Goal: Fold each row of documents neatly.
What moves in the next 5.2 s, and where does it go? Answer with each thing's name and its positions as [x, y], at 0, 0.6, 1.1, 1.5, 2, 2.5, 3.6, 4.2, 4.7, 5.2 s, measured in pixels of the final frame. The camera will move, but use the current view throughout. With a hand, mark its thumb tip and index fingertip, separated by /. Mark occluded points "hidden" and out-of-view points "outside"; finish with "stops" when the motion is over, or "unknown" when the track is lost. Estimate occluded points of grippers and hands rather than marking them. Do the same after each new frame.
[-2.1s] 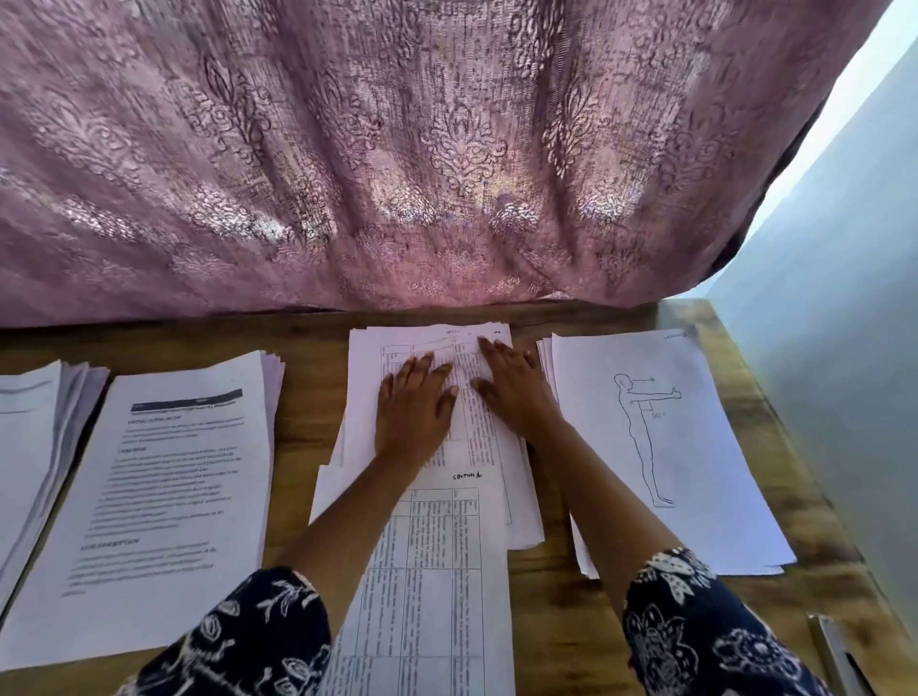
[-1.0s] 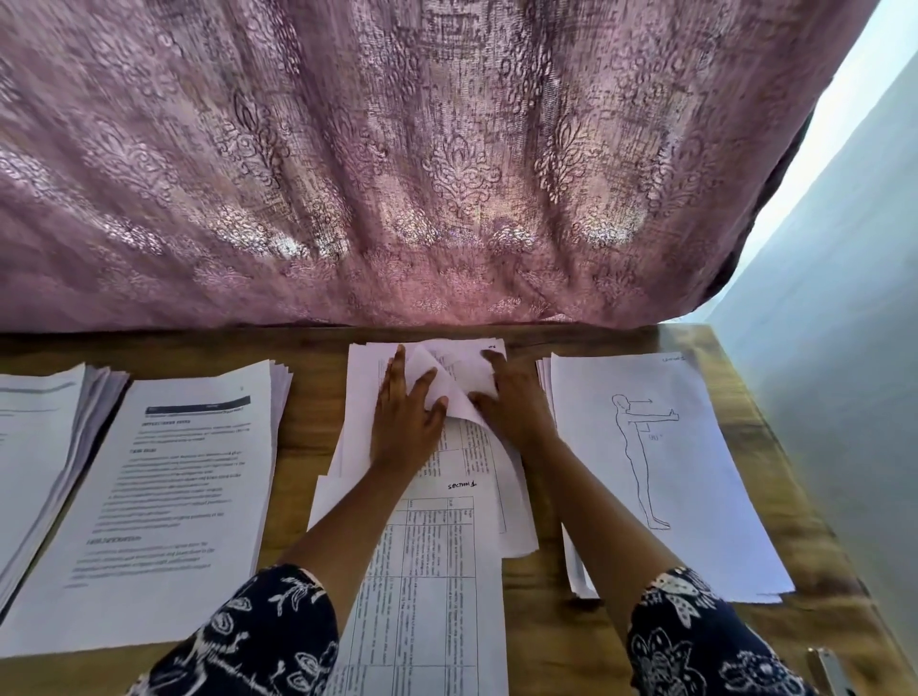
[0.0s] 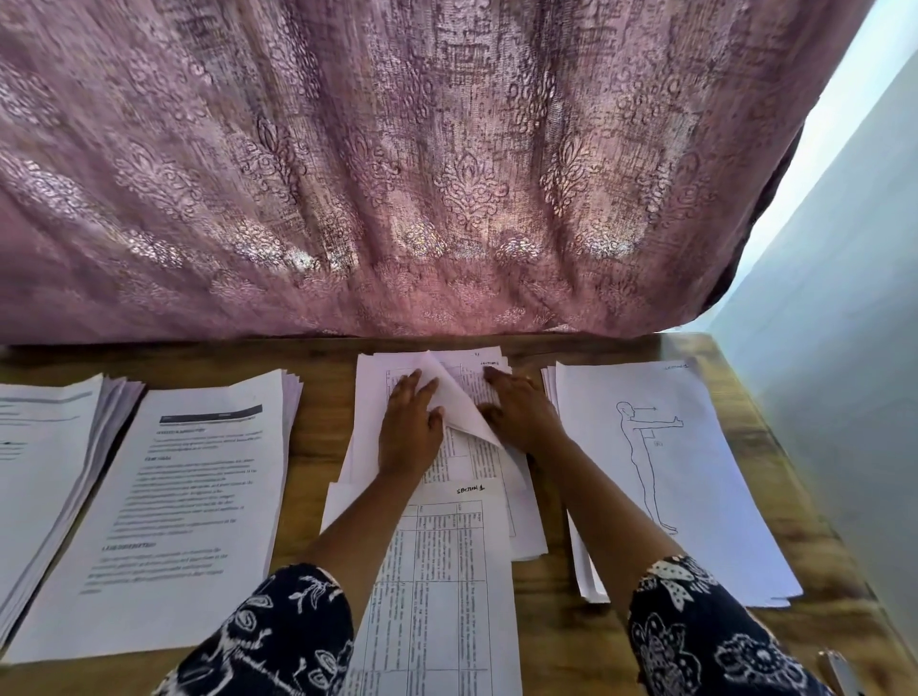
stack of printed table sheets: [427, 603] [427, 603] [427, 603] [427, 603] [427, 603] [427, 603] [427, 603] [417, 654] outside [452, 641]
loose pile of printed table sheets: [452, 438] [461, 438] [460, 438] [461, 437] [462, 442] [456, 442] [450, 431] [414, 493] stops
printed table sheet: hidden hidden hidden hidden hidden hidden [524, 369] [597, 396] [640, 545] hidden
left hand: [440, 404]/[432, 375] [442, 396]/[433, 375] [449, 398]/[401, 353] [443, 398]/[425, 374] [447, 396]/[401, 355] [444, 395]/[411, 358] [451, 361]/[447, 316] [464, 546]/[456, 466] [433, 547]/[437, 539] [426, 483]/[413, 471]
right hand: [475, 403]/[487, 366] [493, 389]/[501, 364] [475, 395]/[473, 369] [474, 394]/[486, 358] [478, 422]/[465, 408] [478, 405]/[485, 375] [547, 330]/[544, 332] [650, 286]/[637, 281] [712, 433]/[699, 416] [513, 507]/[503, 521]

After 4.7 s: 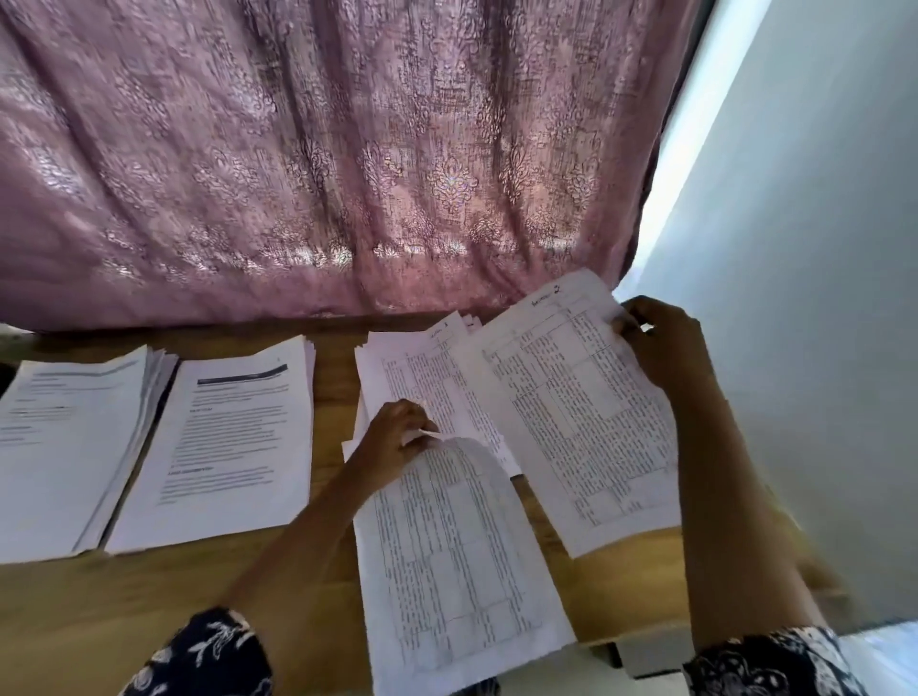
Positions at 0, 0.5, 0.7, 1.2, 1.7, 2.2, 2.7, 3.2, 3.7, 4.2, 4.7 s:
stack of printed table sheets: [452, 557] [452, 518] [436, 523] [422, 533] [422, 533] [423, 526] [440, 500] [426, 507] [420, 469] stops
loose pile of printed table sheets: [423, 385] [423, 385] [423, 385] [452, 350] [456, 357] [454, 343] [454, 343] [454, 343] [461, 368] stops
printed table sheet: hidden hidden hidden [470, 367] [467, 385] [460, 379] [519, 447] hidden hidden hidden hidden
left hand: [434, 444]/[436, 439] [426, 393]/[416, 385] [432, 410]/[424, 382] [446, 351]/[435, 339] [436, 353]/[431, 344] [459, 401]/[440, 393] [421, 380]/[419, 369] [428, 391]/[426, 367] [453, 348]/[442, 334] [445, 341]/[426, 306] [425, 323]/[436, 329]
right hand: [618, 322]/[611, 316] [492, 404]/[486, 415] [471, 422]/[470, 431] [467, 349]/[461, 342] [456, 345]/[463, 320] [478, 339]/[481, 348] [495, 385]/[491, 389] [485, 410]/[477, 418] [466, 335]/[470, 314] [461, 356]/[446, 335] [471, 343]/[474, 322]

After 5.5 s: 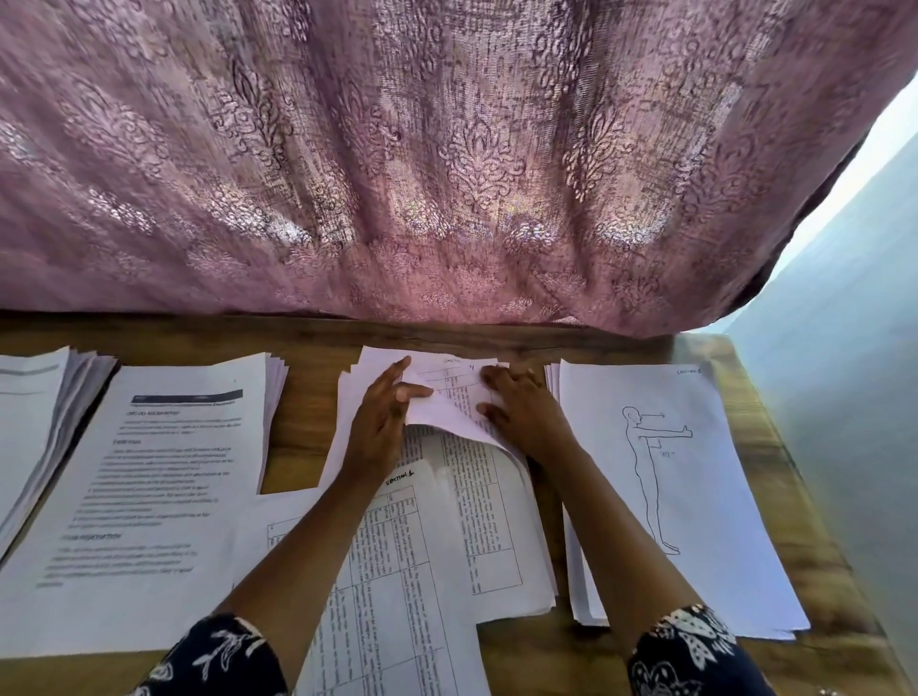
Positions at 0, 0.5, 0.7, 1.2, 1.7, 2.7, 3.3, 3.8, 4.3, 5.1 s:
stack of printed table sheets: [380, 596] [380, 596] [380, 596] [380, 596] [374, 641] outside [371, 674] [388, 643] [393, 637] [398, 634]
loose pile of printed table sheets: [459, 462] [465, 469] [458, 467] [412, 468] stops
printed table sheet: hidden [475, 385] [481, 368] [587, 360] [604, 469] [511, 587] hidden hidden hidden hidden
left hand: [406, 386]/[432, 385] [397, 385]/[420, 371] [395, 381]/[401, 354] [426, 403]/[425, 391] [392, 540]/[378, 473] [340, 520]/[351, 479] [359, 508]/[360, 499] [342, 486]/[344, 489] [347, 467]/[349, 428] [364, 465]/[360, 462]
right hand: [477, 405]/[484, 370] [478, 411]/[500, 377] [508, 390]/[506, 392] [641, 269]/[625, 271] [651, 353]/[635, 324] [510, 529]/[511, 531] [480, 528]/[463, 533] [459, 416]/[498, 387] [490, 429]/[495, 442] [499, 397]/[529, 396]

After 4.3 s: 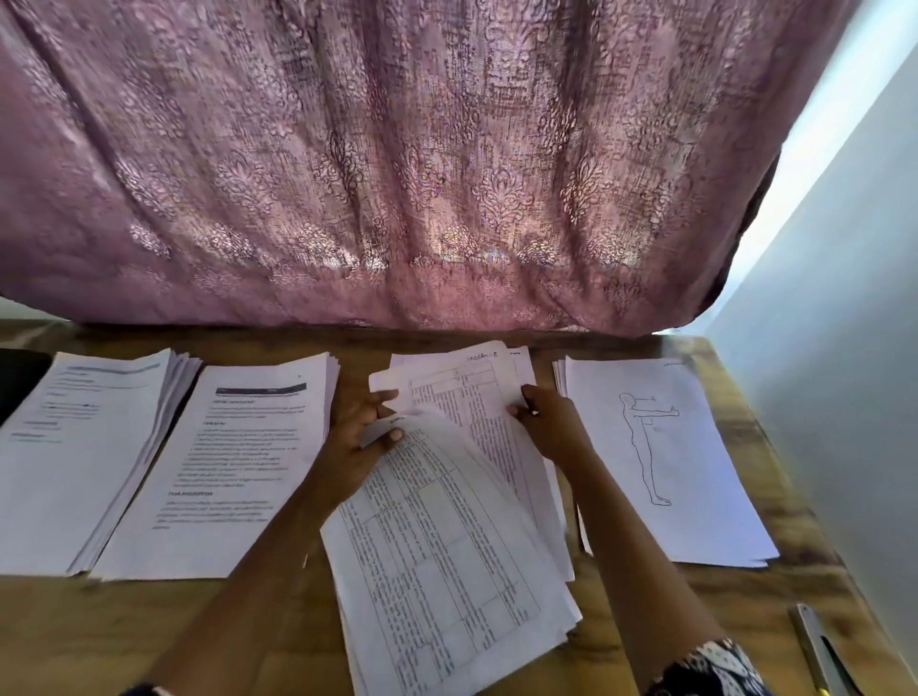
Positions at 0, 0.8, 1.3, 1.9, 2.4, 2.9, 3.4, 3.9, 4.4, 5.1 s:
stack of printed table sheets: [442, 557] [446, 553] [452, 554] [444, 565] [443, 554] [447, 547] [450, 510] [461, 388] [476, 331] [493, 295]
loose pile of printed table sheets: [466, 402] [466, 402] [466, 402] [466, 402] [446, 407] hidden hidden hidden hidden hidden
left hand: [403, 425]/[401, 400] [417, 421]/[410, 427] [408, 420]/[410, 388] [411, 434]/[416, 428] [408, 422]/[415, 404] [424, 423]/[426, 410] [364, 400]/[317, 363] [390, 341]/[376, 326] [449, 356]/[423, 331] [464, 330]/[432, 299]
right hand: [511, 402]/[515, 412] [515, 385]/[540, 385] [527, 403]/[532, 404] [503, 396]/[503, 393] [474, 422]/[475, 379] [487, 464]/[500, 409] [502, 438]/[498, 426] [520, 339]/[531, 356] [509, 351]/[511, 343] [526, 316]/[541, 320]

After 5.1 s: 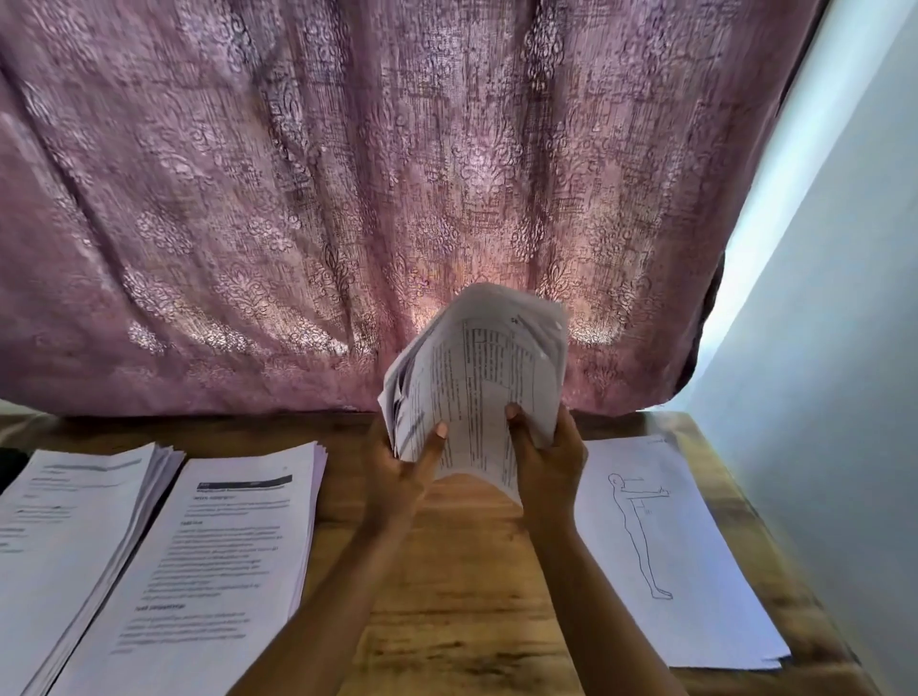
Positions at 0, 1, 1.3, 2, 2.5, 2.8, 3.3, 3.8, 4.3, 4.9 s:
stack of printed table sheets: [476, 390] [472, 376] [471, 406] [437, 605] [434, 639] stops
left hand: [449, 425]/[418, 396] [442, 439]/[445, 451] [437, 474]/[435, 501] [393, 625]/[375, 608] [440, 542]/[423, 510] [436, 538]/[423, 508] [423, 519]/[416, 484] [439, 543]/[428, 507] [424, 523]/[412, 493] [430, 536]/[423, 498]
right hand: [509, 409]/[524, 411] [498, 445]/[507, 444] [488, 474]/[497, 453] [501, 551]/[504, 554] [495, 566]/[503, 560] [467, 543]/[478, 494] [469, 563]/[462, 508] [479, 539]/[487, 491] [453, 586]/[447, 541] [471, 538]/[490, 497]

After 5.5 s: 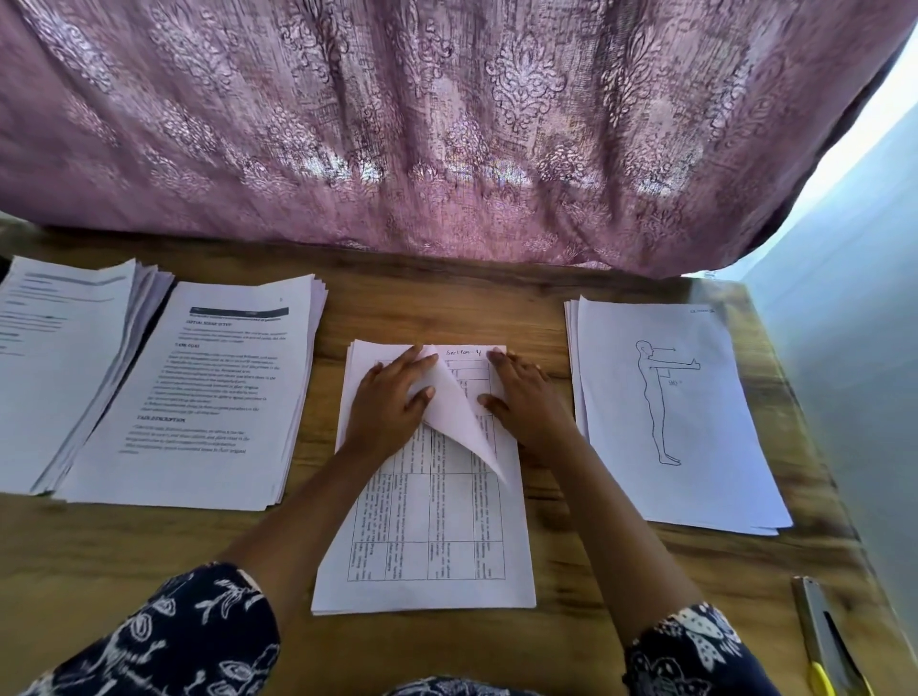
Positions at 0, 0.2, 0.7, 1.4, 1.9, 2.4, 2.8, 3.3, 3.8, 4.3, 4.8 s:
stack of printed table sheets: [429, 474] [428, 473] [428, 475] [427, 472] [426, 474] [427, 474] [426, 475] [428, 473] [428, 475] [426, 480] [433, 382]
left hand: [431, 383]/[429, 352] [431, 384]/[429, 353] [429, 384]/[429, 354] [429, 385]/[430, 356] [434, 377]/[415, 335] [429, 381]/[432, 355] [422, 371]/[428, 356] [433, 380]/[429, 349] [434, 381]/[430, 351] [409, 344]/[411, 328] [379, 337]/[371, 293]
right hand: [481, 391]/[492, 347] [480, 394]/[493, 348] [483, 396]/[514, 372] [482, 397]/[495, 351] [455, 417]/[450, 391] [474, 393]/[490, 345] [465, 409]/[455, 378] [472, 392]/[494, 347] [484, 390]/[510, 370] [456, 415]/[469, 402] [509, 337]/[505, 339]

